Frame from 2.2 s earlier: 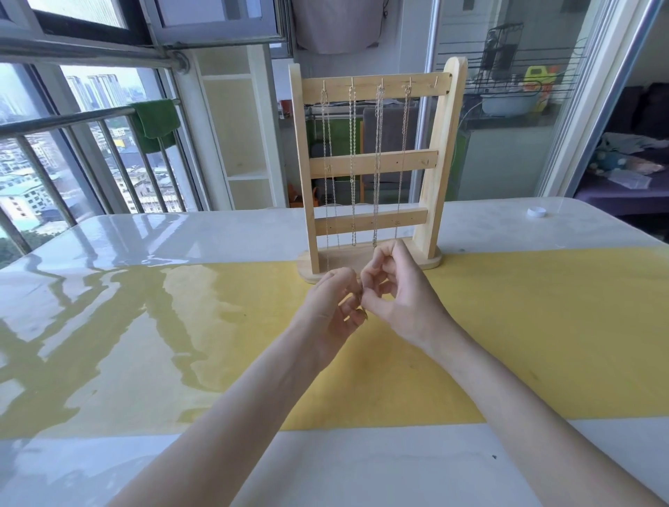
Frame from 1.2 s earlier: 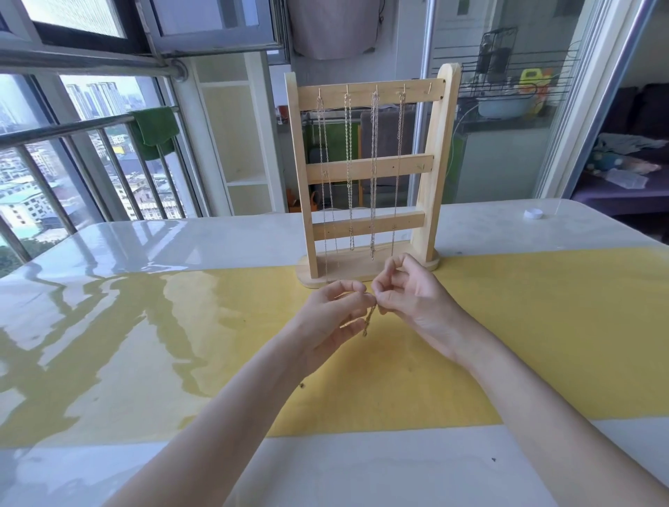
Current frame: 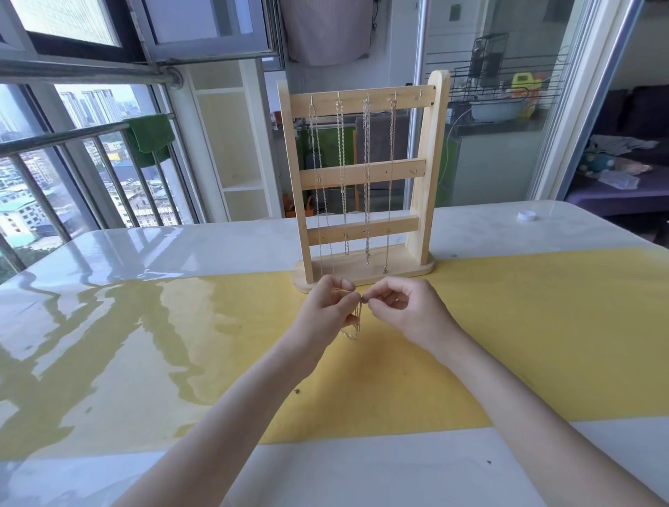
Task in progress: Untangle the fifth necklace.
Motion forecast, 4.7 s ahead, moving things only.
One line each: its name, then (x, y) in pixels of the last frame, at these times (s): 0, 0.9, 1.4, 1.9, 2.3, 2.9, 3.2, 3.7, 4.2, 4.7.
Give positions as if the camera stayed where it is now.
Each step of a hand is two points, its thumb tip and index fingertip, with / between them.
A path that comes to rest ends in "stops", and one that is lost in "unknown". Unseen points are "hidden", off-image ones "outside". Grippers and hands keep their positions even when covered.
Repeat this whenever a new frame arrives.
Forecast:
thin chain necklace with pendant: (359, 317) (370, 331) (378, 330) (376, 318) (376, 322) (380, 332) (386, 347) (380, 347) (380, 337) (380, 344)
left hand: (357, 294)/(356, 292) (369, 313)/(370, 308) (377, 319)/(377, 327) (368, 302)/(371, 310) (372, 305)/(371, 313) (376, 318)/(376, 319) (384, 337)/(382, 340) (379, 330)/(377, 335) (374, 317)/(369, 311) (377, 332)/(371, 302)
right hand: (365, 303)/(364, 304) (370, 322)/(376, 328) (376, 315)/(384, 316) (375, 303)/(373, 296) (373, 301)/(374, 303) (375, 313)/(375, 318) (378, 333)/(378, 341) (377, 327)/(375, 336) (375, 316)/(377, 327) (373, 326)/(376, 332)

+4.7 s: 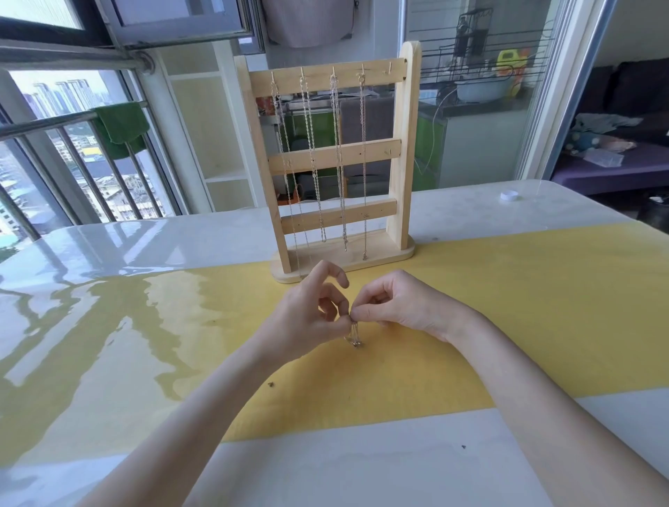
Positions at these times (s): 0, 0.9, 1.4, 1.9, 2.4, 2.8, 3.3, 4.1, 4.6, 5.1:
thin chain necklace with pendant: (355, 332) (339, 315) (340, 324) (339, 327) (347, 315) (352, 320) (357, 330) (336, 304) (338, 313) (343, 318)
left hand: (352, 321)/(345, 289) (340, 293)/(331, 284) (338, 297)/(322, 280) (337, 299)/(325, 279) (344, 295)/(350, 295) (350, 307)/(350, 307) (359, 318)/(349, 312) (332, 282)/(317, 274) (330, 291)/(318, 278) (335, 296)/(349, 292)
right hand: (348, 314)/(350, 321) (341, 288)/(343, 292) (336, 298)/(342, 284) (330, 300)/(336, 284) (342, 297)/(350, 278) (346, 306)/(349, 289) (349, 309)/(346, 293) (342, 278)/(342, 280) (336, 293)/(341, 292) (343, 294)/(343, 300)

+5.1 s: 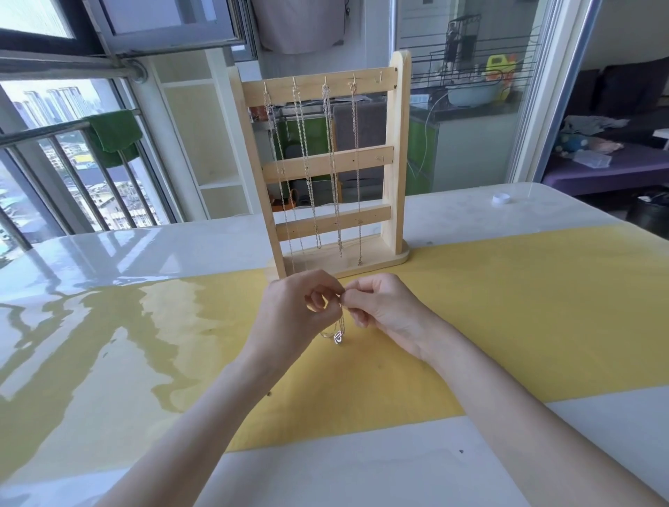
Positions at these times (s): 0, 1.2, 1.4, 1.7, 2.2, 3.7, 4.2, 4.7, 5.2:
thin chain necklace with pendant: (340, 324) (338, 311) (337, 315) (331, 330) (326, 333) (331, 319) (332, 324) (344, 325) (335, 308)
left hand: (331, 302)/(345, 299) (331, 292)/(335, 295) (325, 282)/(326, 290) (322, 293)/(329, 293) (329, 298)/(337, 299) (327, 287)/(330, 294) (330, 297)/(333, 306) (334, 326)/(333, 327) (320, 292)/(312, 295)
right hand: (338, 300)/(339, 306) (331, 292)/(337, 292) (327, 290)/(342, 290) (322, 293)/(328, 285) (330, 296)/(324, 287) (332, 276)/(331, 278) (330, 299)/(334, 299) (340, 317)/(347, 323) (362, 282)/(374, 276)

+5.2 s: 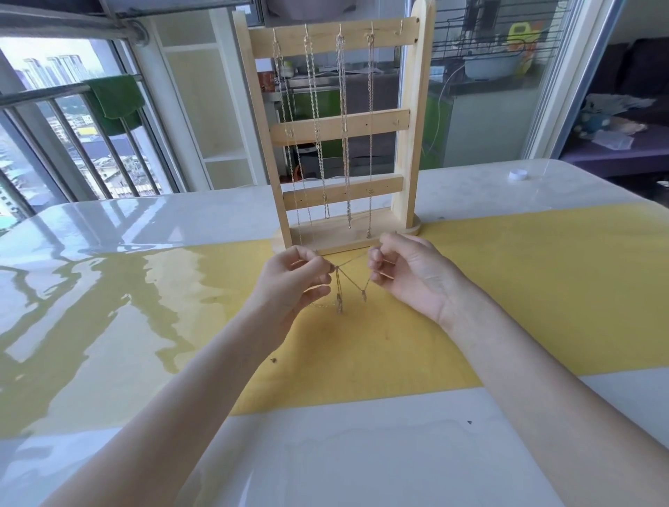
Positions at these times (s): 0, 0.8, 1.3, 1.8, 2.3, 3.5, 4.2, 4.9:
thin chain necklace with pendant: (343, 278) (344, 286) (349, 294) (354, 293) (342, 292) (343, 287) (332, 292) (342, 269)
left hand: (328, 261)/(320, 263) (339, 258)/(326, 252) (342, 266)/(341, 280) (348, 273)/(347, 277) (336, 259)/(333, 263) (330, 258)/(328, 265) (336, 262)/(332, 279) (324, 247)/(319, 260)
right hand: (372, 252)/(385, 246) (342, 262)/(350, 264) (345, 261)/(351, 274) (363, 250)/(374, 253) (342, 278)/(341, 272) (336, 275)/(352, 290) (342, 273)/(336, 296) (376, 235)/(367, 249)

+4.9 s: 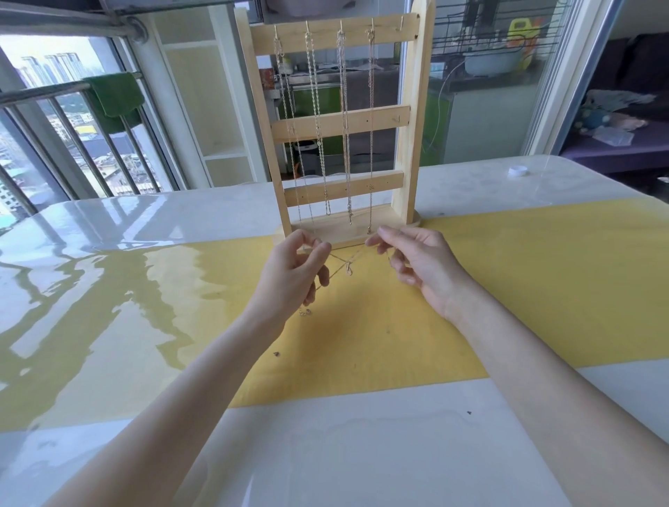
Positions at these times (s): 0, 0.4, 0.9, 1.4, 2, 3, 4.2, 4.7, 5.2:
thin chain necklace with pendant: (344, 264) (345, 270) (356, 292) (358, 279) (354, 279) (330, 269) (330, 283) (342, 275) (351, 277)
left hand: (326, 242)/(321, 255) (315, 231)/(320, 245) (335, 240)/(352, 249) (333, 272)/(341, 274) (342, 259)/(345, 261) (308, 243)/(313, 253) (329, 271)/(327, 266) (334, 248)/(324, 249) (339, 246)/(331, 250)
right hand: (377, 231)/(368, 245) (387, 221)/(378, 239) (344, 266)/(341, 271) (386, 240)/(382, 248) (349, 261)/(348, 265) (340, 264)/(334, 264) (332, 279)/(330, 285) (342, 254)/(338, 250) (344, 253)/(351, 257)

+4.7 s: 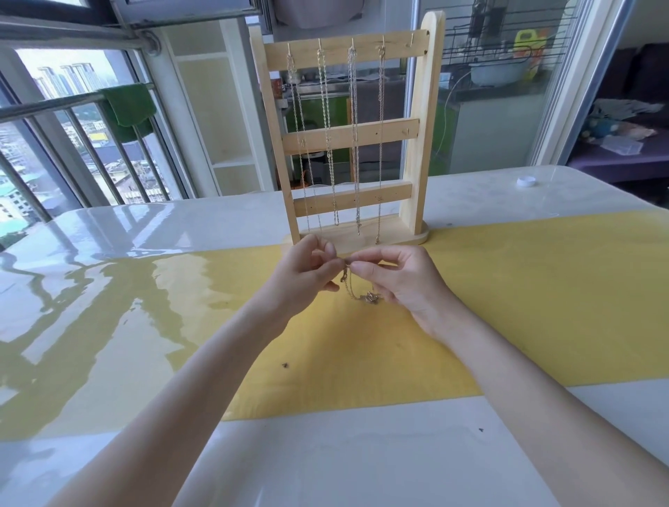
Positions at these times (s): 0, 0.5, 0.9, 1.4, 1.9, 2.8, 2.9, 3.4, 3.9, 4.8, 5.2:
thin chain necklace with pendant: (351, 286) (360, 289) (365, 293) (374, 297) (372, 292) (366, 293) (365, 294) (368, 293) (369, 290) (360, 298) (355, 302)
left hand: (343, 259)/(334, 260) (348, 258)/(340, 262) (354, 266)/(346, 269) (377, 276)/(371, 258) (356, 269)/(348, 262) (356, 273)/(355, 256) (357, 282)/(358, 265) (357, 285)/(357, 268) (353, 273)/(358, 269) (346, 266)/(350, 286) (345, 271)/(339, 296)
right hand: (351, 266)/(347, 261) (353, 265)/(360, 269) (359, 281)/(361, 284) (367, 273)/(373, 273) (363, 266)/(375, 280) (357, 278)/(357, 277) (358, 282)/(362, 283) (363, 266)/(372, 280) (370, 248)/(379, 269) (348, 274)/(357, 274) (349, 289)/(353, 293)

